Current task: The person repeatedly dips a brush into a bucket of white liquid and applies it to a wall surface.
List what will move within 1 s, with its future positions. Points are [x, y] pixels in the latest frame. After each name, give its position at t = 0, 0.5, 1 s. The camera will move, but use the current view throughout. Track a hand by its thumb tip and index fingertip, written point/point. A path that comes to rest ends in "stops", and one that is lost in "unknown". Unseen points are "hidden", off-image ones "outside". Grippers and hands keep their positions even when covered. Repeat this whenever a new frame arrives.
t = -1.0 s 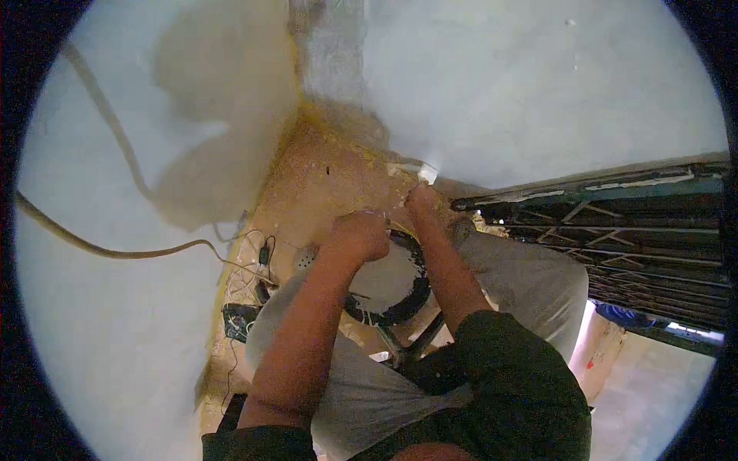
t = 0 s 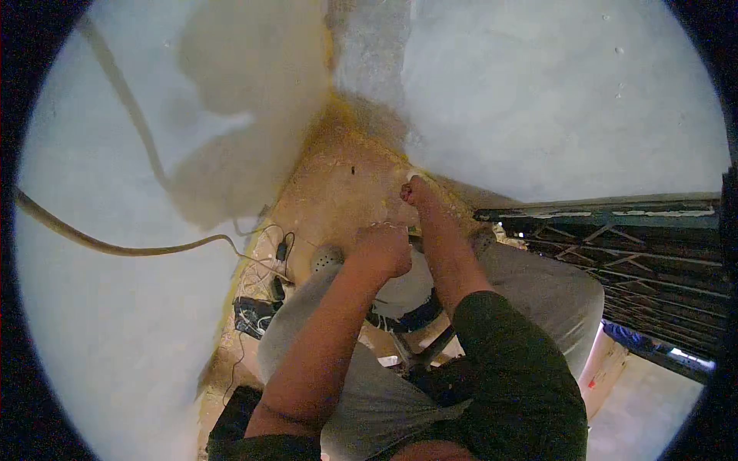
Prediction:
white-bristled paintbrush: [414, 174] [463, 167] [448, 188]
right hand: [412, 175]/[413, 182] [452, 181]/[440, 187] [429, 207]/[437, 209]

